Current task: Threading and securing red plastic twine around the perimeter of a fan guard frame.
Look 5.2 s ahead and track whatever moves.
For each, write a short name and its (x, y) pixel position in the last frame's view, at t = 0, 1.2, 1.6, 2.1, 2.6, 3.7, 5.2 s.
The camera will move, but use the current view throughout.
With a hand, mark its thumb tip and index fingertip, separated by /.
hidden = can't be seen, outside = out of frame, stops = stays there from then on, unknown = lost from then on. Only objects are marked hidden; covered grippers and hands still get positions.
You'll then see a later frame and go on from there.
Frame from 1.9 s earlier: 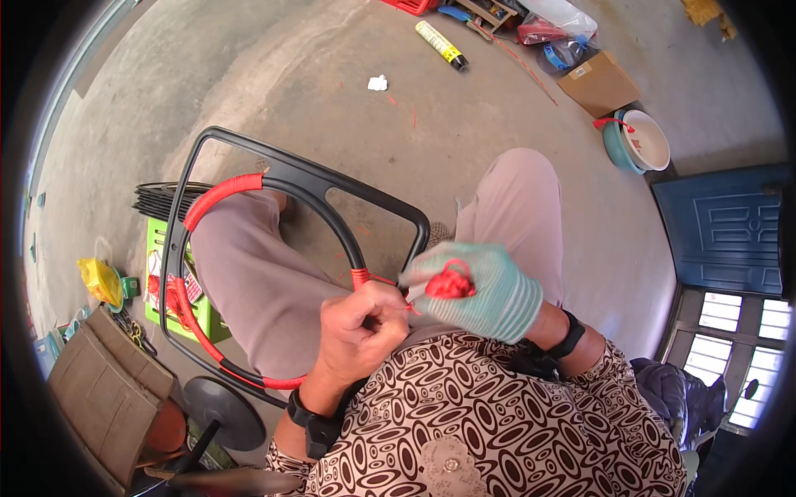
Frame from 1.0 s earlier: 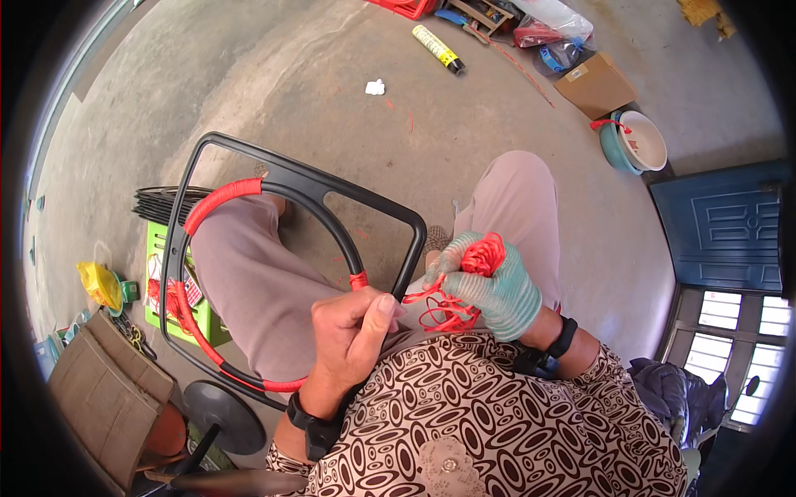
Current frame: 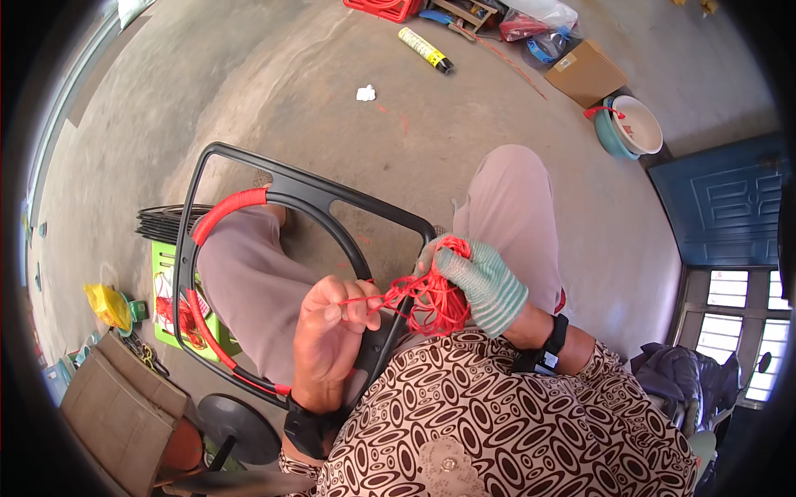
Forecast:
bundle of red plastic twine: (438, 292) (404, 293) (397, 297) (382, 335) (399, 294) (468, 243) (489, 241)
left hand: (336, 308)/(343, 312) (397, 309)/(399, 274) (388, 298)/(376, 280) (357, 285)/(361, 283) (383, 292)/(380, 292) (391, 290)/(392, 280) (343, 272)/(370, 276)
right hand: (437, 249)/(424, 266) (402, 293)/(409, 283) (427, 258)/(426, 263) (440, 291)/(444, 285) (421, 300)/(416, 255) (456, 255)/(455, 225) (477, 221)/(468, 217)

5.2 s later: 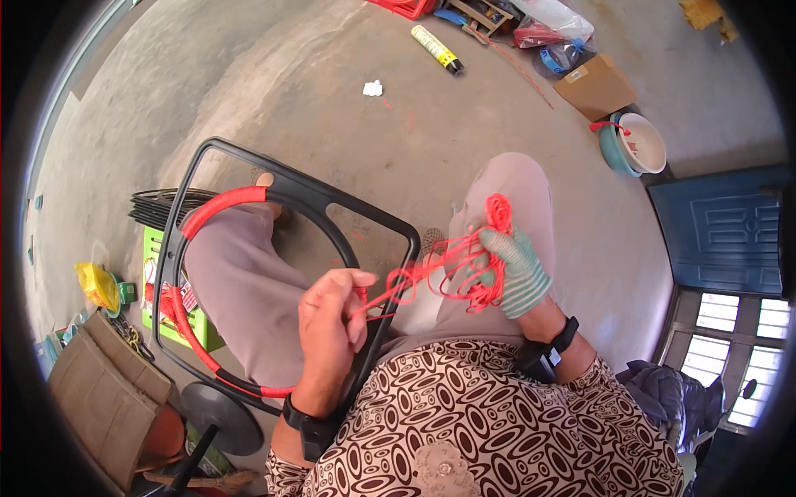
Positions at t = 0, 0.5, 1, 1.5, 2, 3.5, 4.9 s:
bundle of red plastic twine: (493, 255) (500, 255) (452, 298) (457, 262) (433, 310) (432, 303) (547, 229)
left hand: (340, 275)/(368, 280) (398, 312)/(395, 297) (406, 303)/(403, 287) (380, 288)/(387, 305) (364, 284)/(374, 298) (369, 307)/(364, 304) (336, 299)/(342, 269)
right hand: (481, 232)/(472, 227) (497, 240)/(489, 233) (452, 286)/(430, 296) (444, 255)/(447, 237) (418, 331)/(417, 304) (410, 292)/(410, 301) (573, 171)/(552, 175)

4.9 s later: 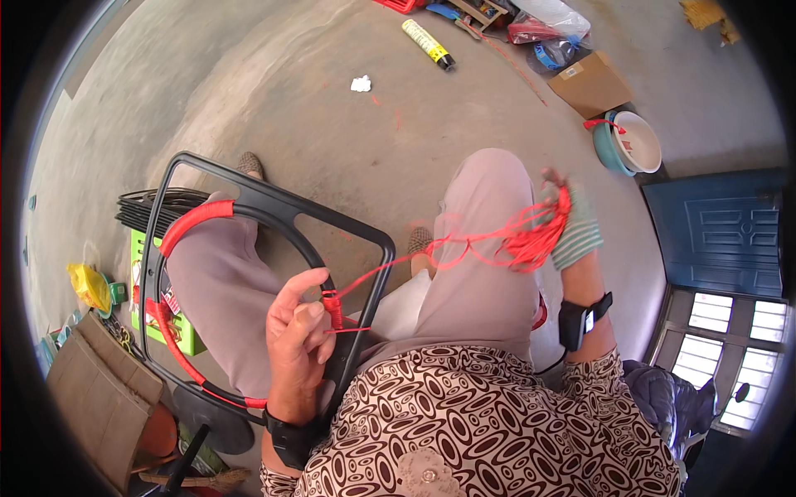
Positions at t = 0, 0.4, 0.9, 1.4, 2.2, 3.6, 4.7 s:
bundle of red plastic twine: (537, 231) (579, 206) (459, 289) (496, 273) (364, 221) (360, 279) (384, 305)
left hand: (316, 305)/(322, 273) (331, 304)/(337, 281) (345, 310)/(337, 271) (326, 297)/(335, 290) (341, 315)/(348, 295) (320, 276)/(308, 265) (330, 288)/(338, 292)
right hand: (565, 172)/(543, 175) (583, 163)/(576, 159) (445, 268)/(446, 275) (485, 245)/(489, 251) (348, 189)/(354, 198) (337, 297)/(337, 285) (357, 275)/(360, 293)

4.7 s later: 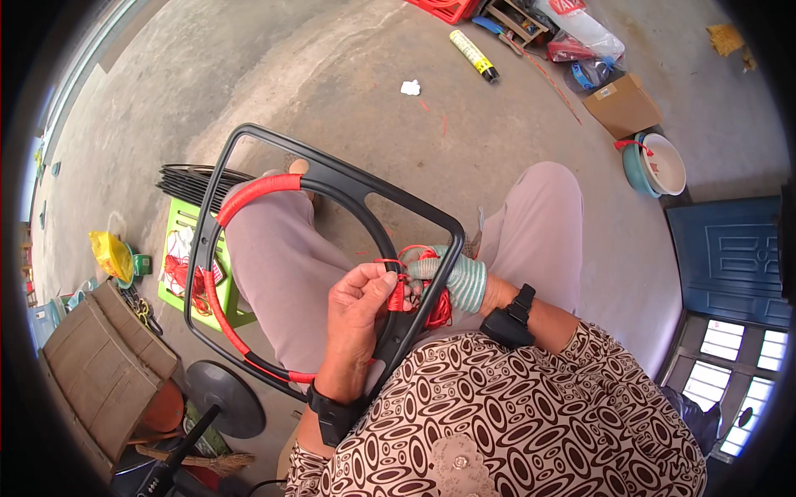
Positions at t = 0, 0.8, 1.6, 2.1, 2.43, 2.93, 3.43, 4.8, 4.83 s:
bundle of red plastic twine: (432, 292) (435, 289) (650, 240) (496, 278) (447, 297) (458, 306) (481, 256) (395, 273) (395, 272)
left hand: (386, 271)/(393, 276) (387, 286)/(387, 289) (368, 283)/(380, 285) (386, 290)/(397, 296) (382, 292)/(390, 301) (379, 288)/(381, 292) (376, 282)/(377, 286) (394, 277)/(393, 290) (394, 278)/(393, 290)
right hand: (409, 262)/(410, 280) (417, 264)/(409, 265) (646, 229)/(652, 226) (462, 267)/(455, 255) (417, 285)/(421, 301) (463, 312)/(448, 299) (483, 245)/(467, 232) (460, 260)/(437, 251) (470, 241)/(448, 232)

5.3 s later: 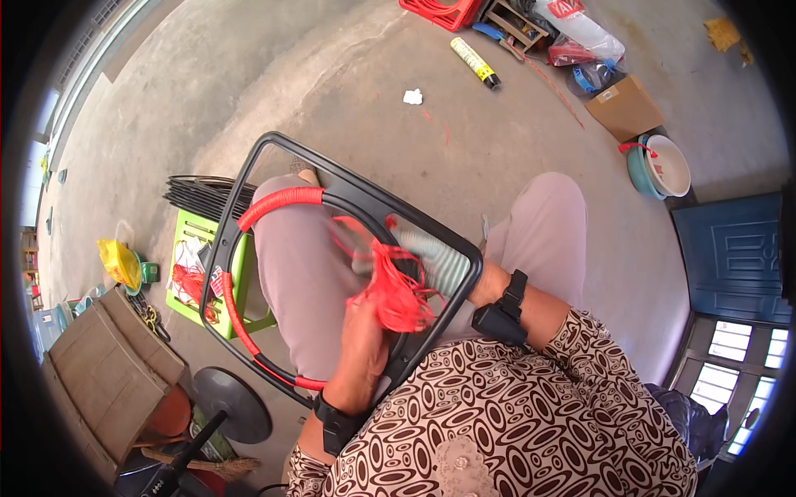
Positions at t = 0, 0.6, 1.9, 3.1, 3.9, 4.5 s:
black fan guard frame with red wrapping: (337, 271) (322, 281) (325, 279) stops
bundle of red plastic twine: (393, 286) (650, 196) (520, 253) (457, 183) (414, 269) (475, 270)
left hand: (374, 282)/(400, 284) (354, 285)/(384, 293) (382, 289)/(388, 293) (378, 292)/(401, 294) (376, 290)/(404, 295) (385, 291)/(389, 293)
right hand: (399, 229)/(374, 233) (664, 174)/(650, 174) (501, 249)/(512, 248) (499, 157)/(483, 156) (395, 262)/(387, 268) (451, 271)/(452, 267)

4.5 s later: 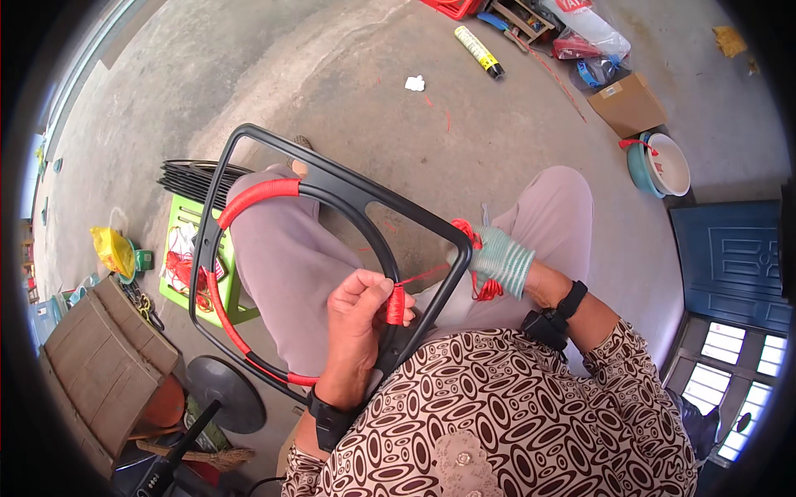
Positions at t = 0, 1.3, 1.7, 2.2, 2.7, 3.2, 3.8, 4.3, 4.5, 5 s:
bundle of red plastic twine: (476, 261) (594, 182) (591, 185) (471, 259) (464, 257) (393, 280) (589, 176) (480, 222) (432, 261) (470, 242)
left hand: (383, 280)/(388, 283) (367, 281)/(400, 285) (368, 283)/(403, 284) (375, 286)/(406, 291) (387, 284)/(390, 288) (388, 286)/(397, 285) (373, 282)/(403, 281) (386, 289)/(408, 285) (385, 288)/(409, 282) (386, 280)/(388, 285)
right hand: (452, 261)/(452, 257) (604, 132)/(590, 134) (600, 150)/(587, 143) (437, 250)/(437, 251) (457, 253)/(444, 244) (378, 276)/(364, 272) (607, 143)/(594, 148) (459, 212)/(443, 206) (406, 254)/(396, 259) (466, 210)/(450, 215)

